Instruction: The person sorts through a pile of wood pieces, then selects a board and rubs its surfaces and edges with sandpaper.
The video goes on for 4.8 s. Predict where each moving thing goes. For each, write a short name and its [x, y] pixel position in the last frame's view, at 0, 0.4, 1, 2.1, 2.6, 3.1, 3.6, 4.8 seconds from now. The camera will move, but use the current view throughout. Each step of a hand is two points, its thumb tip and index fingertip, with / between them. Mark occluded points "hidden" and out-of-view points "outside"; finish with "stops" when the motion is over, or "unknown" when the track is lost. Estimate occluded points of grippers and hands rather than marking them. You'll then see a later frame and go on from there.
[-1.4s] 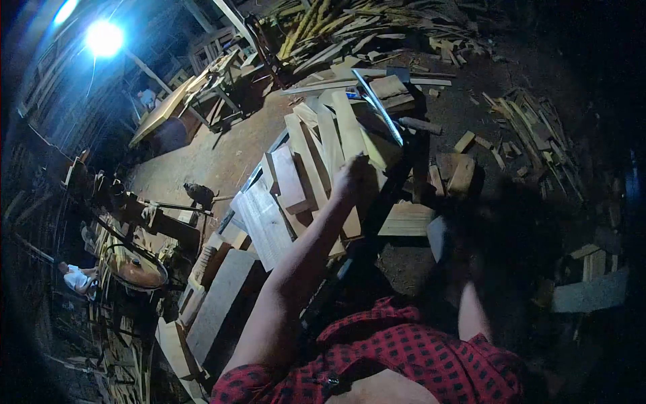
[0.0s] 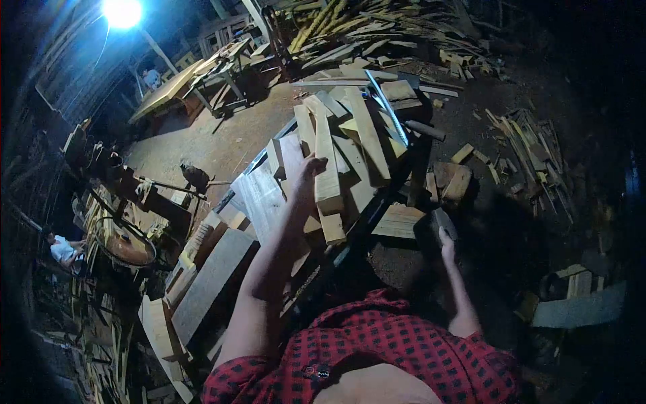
long squared light wood board: [326, 162] [243, 226] [240, 255] [223, 278] [236, 259] [222, 265] [227, 262] [231, 256]
dark folded sandpaper sheet: [436, 230] [425, 214] [249, 205] [242, 212] [198, 327] [248, 209] [233, 208] [203, 294]
left hand: [321, 163]/[326, 156] [238, 255]/[249, 236] [227, 298]/[210, 269] [211, 314]/[203, 307] [215, 323]/[211, 312] [197, 301]/[197, 295] [195, 306]/[198, 295] [225, 322]/[206, 310]
right hand: [447, 232]/[444, 229] [433, 207]/[428, 201] [251, 219]/[251, 208] [247, 228]/[240, 219] [215, 338]/[195, 330] [244, 222]/[240, 211] [241, 226]/[241, 214] [215, 313]/[202, 307]

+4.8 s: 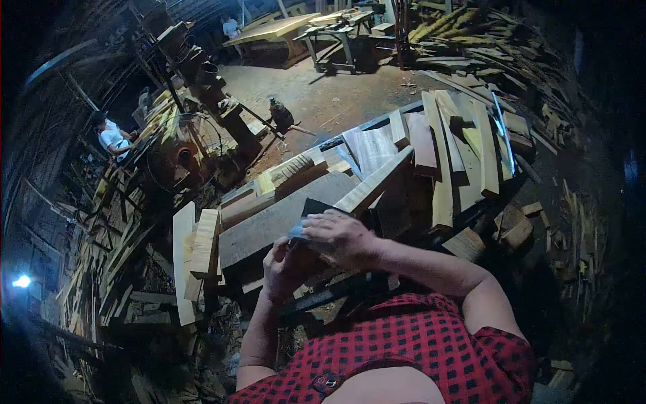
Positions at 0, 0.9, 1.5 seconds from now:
long squared light wood board: [361, 194] [368, 205] [381, 183]
dark folded sandpaper sheet: [315, 220] [459, 203] [483, 228]
left hand: [314, 260]/[305, 239] [334, 274]/[323, 243] [374, 251]/[368, 246]
right hand: [318, 246]/[306, 234] [470, 201]/[462, 194] [497, 224]/[489, 217]

